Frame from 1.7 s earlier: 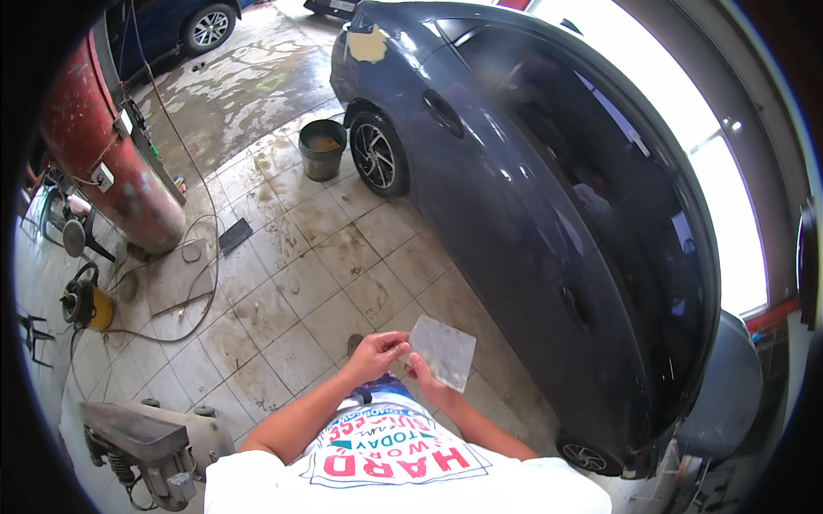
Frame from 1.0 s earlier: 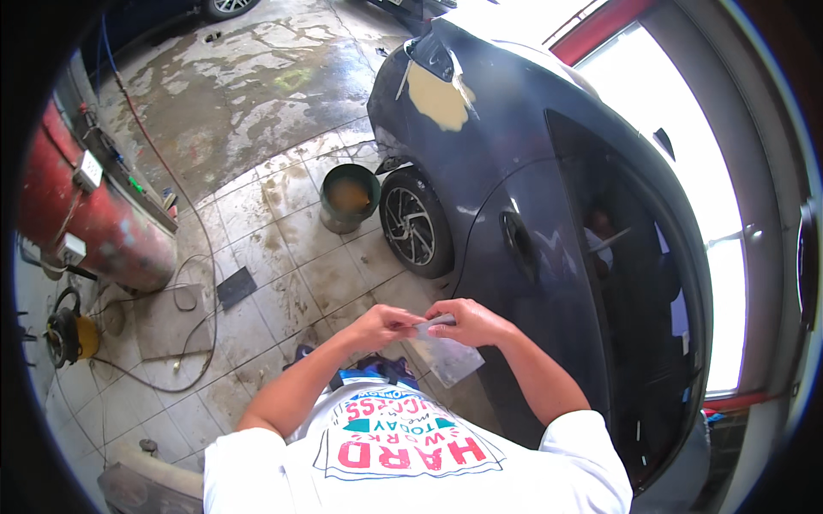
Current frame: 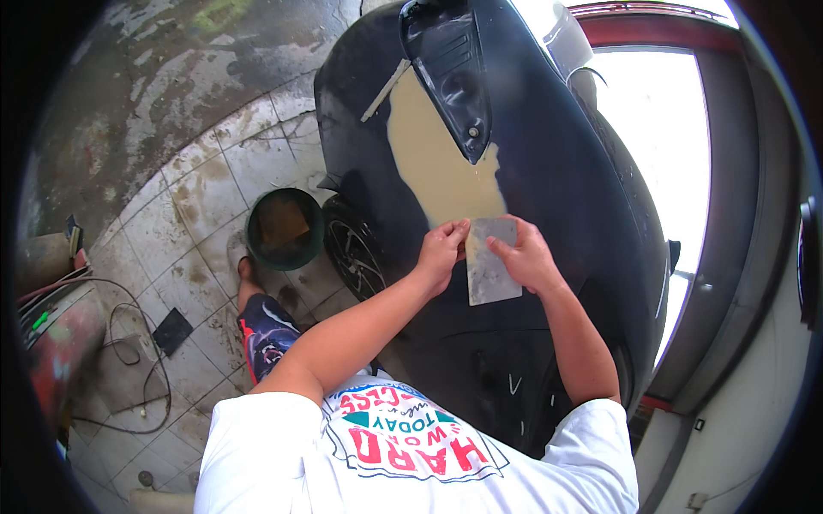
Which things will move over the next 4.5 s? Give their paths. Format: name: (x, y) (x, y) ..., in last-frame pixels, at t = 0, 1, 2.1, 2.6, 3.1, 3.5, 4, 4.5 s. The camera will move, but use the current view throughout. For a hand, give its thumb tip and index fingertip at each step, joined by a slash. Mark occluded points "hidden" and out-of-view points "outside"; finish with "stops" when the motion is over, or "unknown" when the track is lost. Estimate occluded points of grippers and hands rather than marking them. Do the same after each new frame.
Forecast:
flat metal putty scraper: (492, 261) (529, 167) (523, 188) (525, 189) (523, 178) (519, 180) stops
left hand: (465, 220)/(474, 228) (498, 159)/(512, 162) (500, 187)/(514, 188) (503, 184)/(515, 185) (501, 176)/(514, 177) stops
right hand: (491, 241)/(493, 229) (516, 139)/(510, 133) (516, 155)/(509, 153) (518, 158)/(512, 153) (516, 148)/(508, 142) (512, 149)/(507, 145) (507, 154)/(499, 149) (509, 149)/(500, 146)

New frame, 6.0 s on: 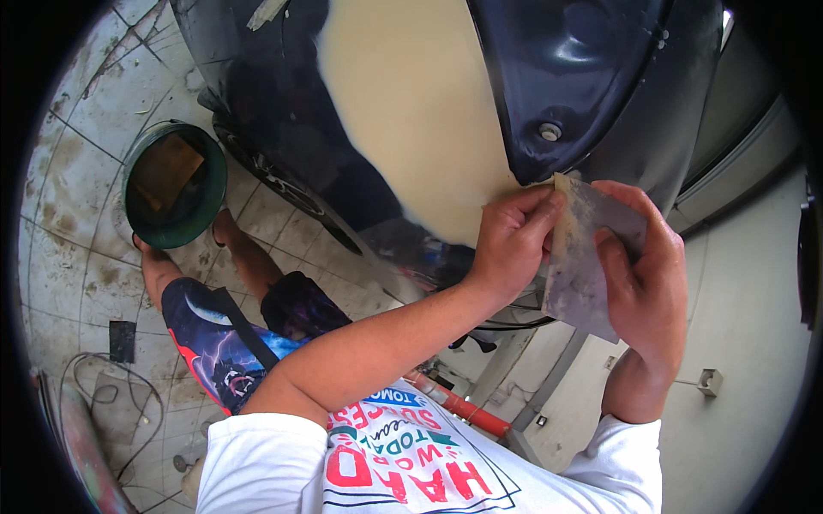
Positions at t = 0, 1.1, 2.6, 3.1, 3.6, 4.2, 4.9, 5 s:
flat metal putty scraper: (590, 257) (571, 254) (566, 253) (545, 242) (519, 281) (389, 341) (252, 332) (253, 321)
left hand: (555, 195)/(571, 202) (542, 186)/(553, 215) (536, 176)/(552, 204) (519, 172)/(531, 197) (501, 191)/(495, 188) (495, 159)/(495, 154) (151, 148)/(145, 150) (151, 164)/(145, 165)
right hand: (612, 232)/(599, 192) (599, 232)/(586, 184) (594, 234)/(575, 179) (574, 210)/(561, 168) (532, 265)/(536, 239) (395, 330)/(391, 309) (271, 364)/(245, 325) (269, 351)/(246, 311)

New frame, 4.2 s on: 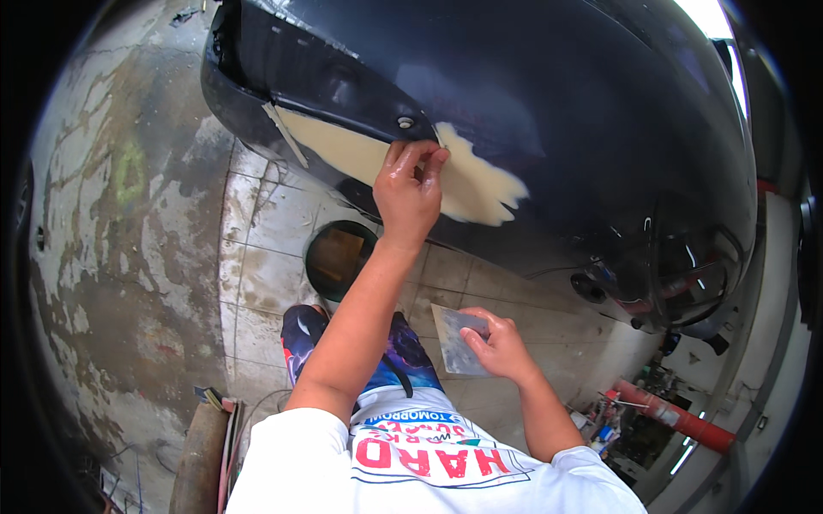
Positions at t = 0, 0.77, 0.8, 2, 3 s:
flat metal putty scraper: (462, 342) (337, 330) (339, 324) (366, 195) (371, 197)
left hand: (443, 155)/(438, 152) (282, 247)/(279, 248) (288, 254)/(285, 256) (387, 159)/(386, 162) (386, 164)/(390, 163)
right hand: (465, 331)/(462, 314) (346, 350)/(335, 327) (347, 342)/(338, 320) (409, 175)/(403, 180) (409, 177)/(400, 181)

